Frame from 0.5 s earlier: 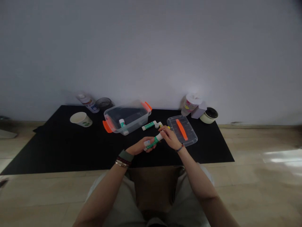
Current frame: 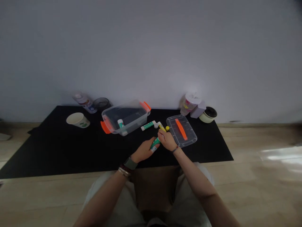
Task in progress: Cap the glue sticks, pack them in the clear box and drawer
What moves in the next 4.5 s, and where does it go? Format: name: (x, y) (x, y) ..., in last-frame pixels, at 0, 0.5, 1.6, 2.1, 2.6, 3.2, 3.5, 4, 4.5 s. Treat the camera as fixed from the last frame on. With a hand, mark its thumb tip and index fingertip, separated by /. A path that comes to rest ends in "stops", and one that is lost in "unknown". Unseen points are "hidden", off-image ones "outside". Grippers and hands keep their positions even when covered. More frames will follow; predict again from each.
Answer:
green glue stick with white cap: (156, 143) (153, 150) (157, 144) (157, 146) (158, 147) (124, 109) (128, 117) hidden hidden
left hand: (159, 145)/(158, 144) (157, 145)/(159, 150) (161, 146)/(159, 144) (162, 149)/(160, 144) (161, 149)/(162, 151) (128, 110)/(120, 99) (129, 121)/(129, 113) (127, 124)/(124, 118) (129, 120)/(129, 116)
right hand: (158, 134)/(158, 138) (155, 140)/(158, 144) (157, 135)/(159, 139) stops

